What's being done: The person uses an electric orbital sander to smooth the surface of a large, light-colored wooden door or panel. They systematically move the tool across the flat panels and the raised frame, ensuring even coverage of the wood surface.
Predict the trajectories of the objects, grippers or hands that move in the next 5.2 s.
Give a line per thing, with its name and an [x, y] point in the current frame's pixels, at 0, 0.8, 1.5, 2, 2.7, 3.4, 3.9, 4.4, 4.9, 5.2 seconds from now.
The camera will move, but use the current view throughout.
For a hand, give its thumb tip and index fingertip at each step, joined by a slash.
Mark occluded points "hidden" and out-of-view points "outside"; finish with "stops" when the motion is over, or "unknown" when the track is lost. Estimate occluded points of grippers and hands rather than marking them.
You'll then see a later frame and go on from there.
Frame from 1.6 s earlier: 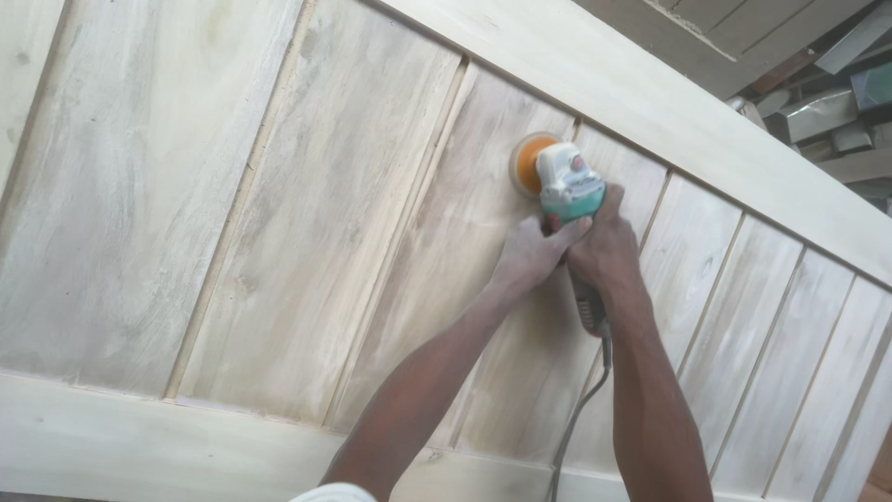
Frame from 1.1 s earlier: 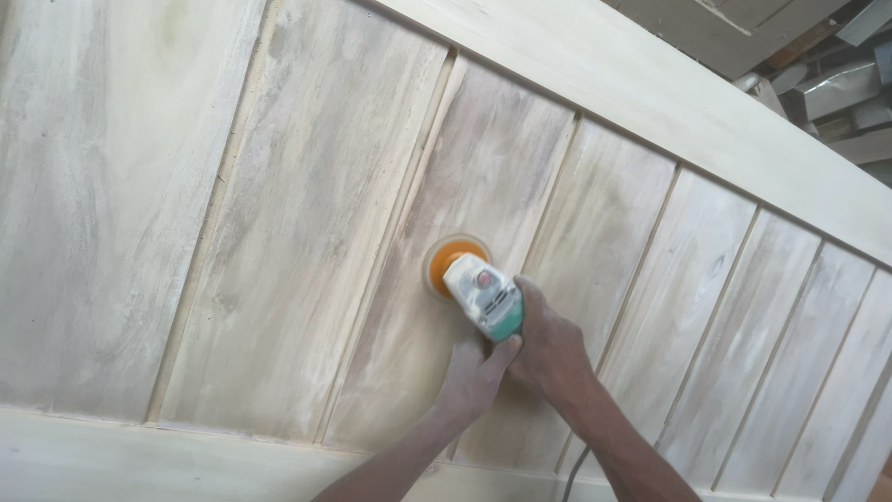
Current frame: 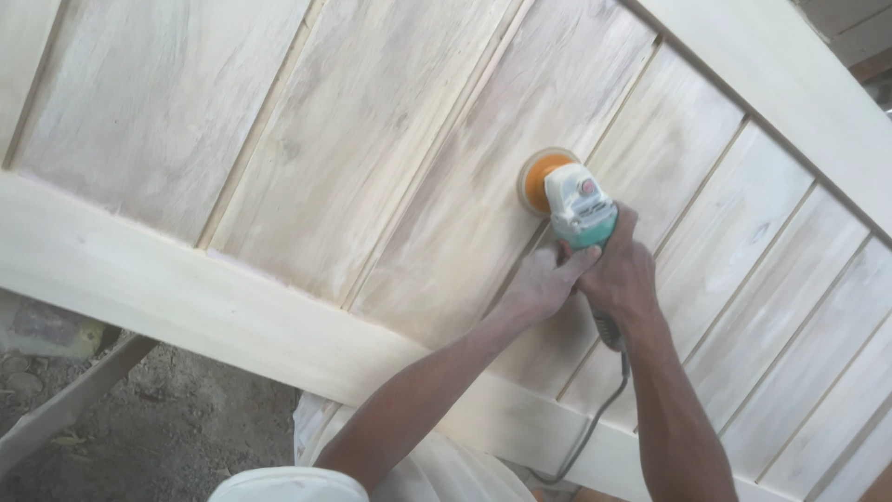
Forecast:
teal and white electric sander with orange disc: [587, 222] [467, 376] [456, 359] [479, 375] [435, 369] [495, 377] [474, 371] [481, 352] [424, 353] [478, 365]
left hand: [598, 253]/[578, 263] [474, 412]/[474, 404] [462, 395]/[463, 380] [481, 414]/[474, 402] [445, 405]/[442, 396] [497, 414]/[479, 405] [482, 408]/[475, 384] [489, 387]/[482, 368] [442, 386]/[443, 381] [489, 399]/[485, 373]
right hand: [562, 249]/[615, 209] [458, 404]/[493, 352] [444, 391]/[483, 336] [472, 399]/[506, 353] [431, 397]/[463, 346] [472, 400]/[517, 357] [467, 395]/[500, 345] [471, 375]/[506, 325] [426, 390]/[453, 326] [473, 389]/[504, 335]

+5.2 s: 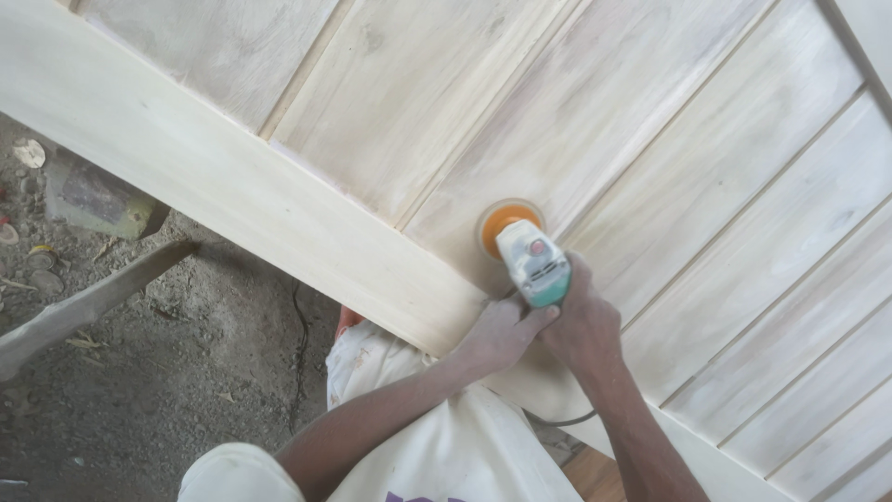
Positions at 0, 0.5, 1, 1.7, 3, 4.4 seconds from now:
teal and white electric sander with orange disc: [542, 279] [490, 250] [518, 307] [499, 294] [609, 159] [503, 329]
left hand: [553, 308]/[545, 293] [501, 279]/[498, 284] [529, 342]/[523, 339] [513, 323]/[515, 316] [619, 194]/[597, 194] [516, 358]/[507, 364]
right hand: [533, 302]/[573, 251] [483, 287]/[524, 223] [522, 337]/[551, 283] [504, 327]/[531, 261] [586, 186]/[645, 147] [510, 357]/[540, 303]

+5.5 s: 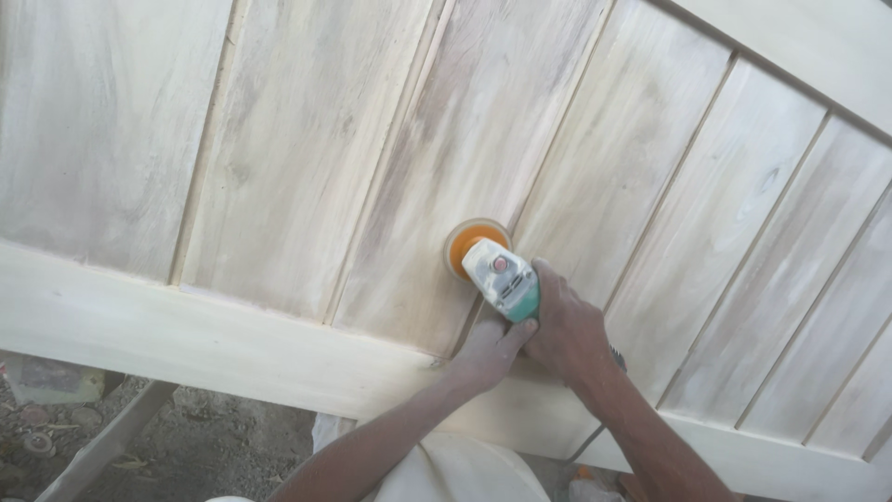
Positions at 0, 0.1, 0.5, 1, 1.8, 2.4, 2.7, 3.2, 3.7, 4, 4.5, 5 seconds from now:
teal and white electric sander with orange disc: [513, 291] [521, 265] [550, 111] [505, 13] [399, 272] [408, 249] [366, 252] [298, 226] [190, 195] [227, 201] [244, 179] [272, 142]
left hand: [531, 325]/[533, 315] [541, 301]/[539, 289] [544, 244]/[521, 206] [365, 186]/[337, 120] [419, 304]/[431, 287] [426, 279]/[429, 258] [383, 282]/[392, 267] [308, 261]/[328, 245] [198, 229]/[233, 214] [242, 228]/[272, 222] [262, 209]/[284, 195] [290, 172]/[309, 157]
right hand: [520, 327]/[541, 261] [527, 302]/[551, 234] [534, 154]/[581, 90] [494, 66]/outside [414, 320]/[429, 250] [405, 286]/[433, 227] [376, 283]/[392, 225] [295, 263]/[319, 199] [201, 234]/[213, 158] [236, 235]/[248, 162] [246, 222]/[261, 144] [281, 183]/[289, 102]

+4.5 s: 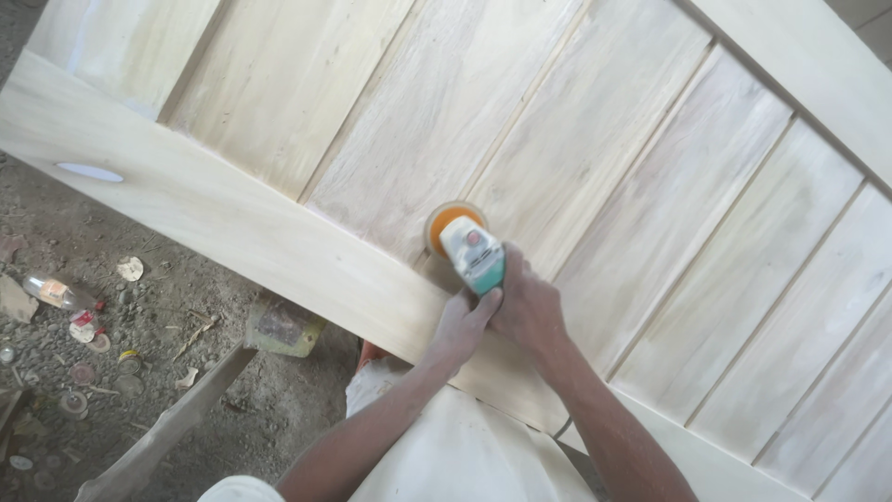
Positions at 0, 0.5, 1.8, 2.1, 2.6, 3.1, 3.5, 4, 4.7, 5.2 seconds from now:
teal and white electric sander with orange disc: [482, 266] [510, 242] [651, 27] [608, 96] [510, 252] [480, 316] [476, 303] [480, 300] [481, 324] [533, 305]
left hand: [498, 292]/[495, 278] [528, 268]/[522, 252] [672, 30]/[637, 77] [624, 112]/[595, 143] [525, 279]/[518, 262] [499, 342]/[498, 326] [494, 331]/[492, 314] [493, 330]/[487, 313] [494, 353]/[494, 348] [538, 337]/[527, 333]
right hand: [483, 300]/[508, 245] [516, 274]/[537, 219] [625, 55]/[681, 26] [585, 118]/[638, 83] [513, 281]/[538, 226] [490, 351]/[507, 286] [483, 335]/[503, 278] [476, 334]/[504, 278] [483, 354]/[509, 301] [513, 330]/[559, 290]

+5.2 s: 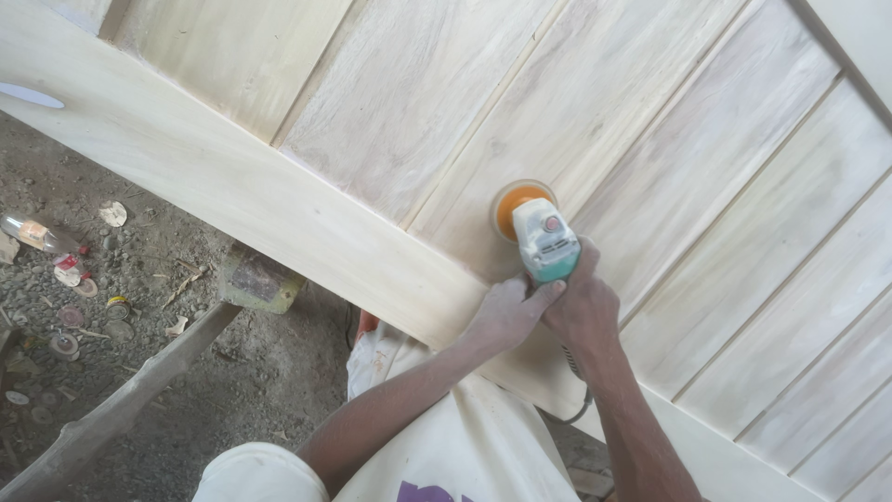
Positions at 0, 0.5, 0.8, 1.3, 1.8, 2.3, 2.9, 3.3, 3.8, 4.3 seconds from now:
teal and white electric sander with orange disc: [552, 254] [491, 277] [515, 294] [575, 294] [543, 287] [551, 283] [527, 283] [568, 281] [553, 277] [590, 264]
left hand: [557, 286]/[541, 283] [506, 303]/[501, 306] [527, 324]/[523, 322] [580, 325]/[566, 316] [553, 316]/[546, 302] [566, 312]/[558, 291] [542, 310]/[528, 279] [580, 312]/[567, 282] [569, 305]/[555, 276] [605, 292]/[595, 271]
right hand: [530, 278]/[581, 239] [488, 309]/[527, 253] [511, 325]/[550, 273] [555, 317]/[604, 278] [534, 312]/[574, 265] [544, 314]/[583, 266] [531, 316]/[561, 261] [567, 314]/[600, 262] [555, 312]/[585, 257] [588, 290]/[625, 244]

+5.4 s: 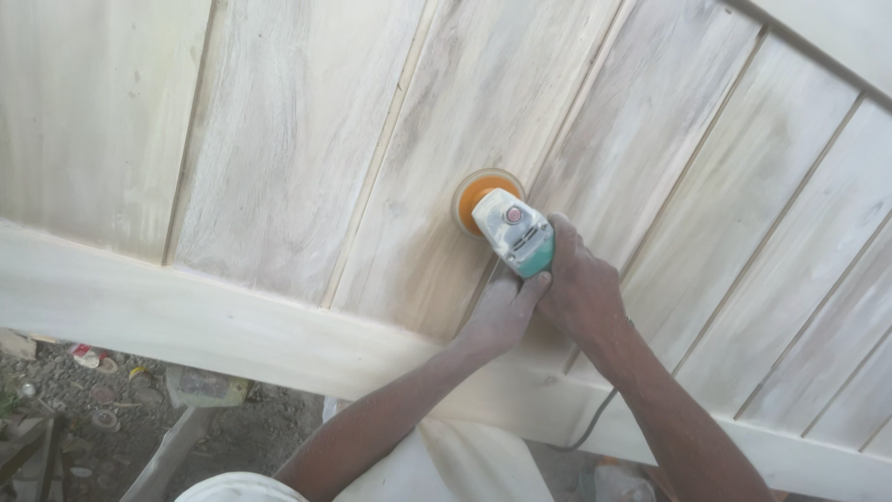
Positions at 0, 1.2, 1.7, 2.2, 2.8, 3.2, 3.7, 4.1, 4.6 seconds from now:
teal and white electric sander with orange disc: [525, 247] [540, 129] [457, 321] [452, 297] [562, 59] outside [471, 231] [444, 320] [524, 197]
left hand: [543, 279]/[535, 249] [554, 160]/[538, 154] [474, 350]/[474, 332] [474, 324]/[483, 311] [572, 93]/[560, 107] [595, 10]/[580, 40] [488, 265]/[488, 246] [469, 341]/[475, 346] [544, 224]/[538, 194]
right hand: [528, 273]/[555, 219] [519, 165]/[575, 110] [469, 355]/[485, 292] [473, 326]/[484, 266] [535, 102]/[594, 39] [558, 24]/outside [477, 276]/[496, 197] [462, 354]/[467, 278] [526, 233]/[554, 159]

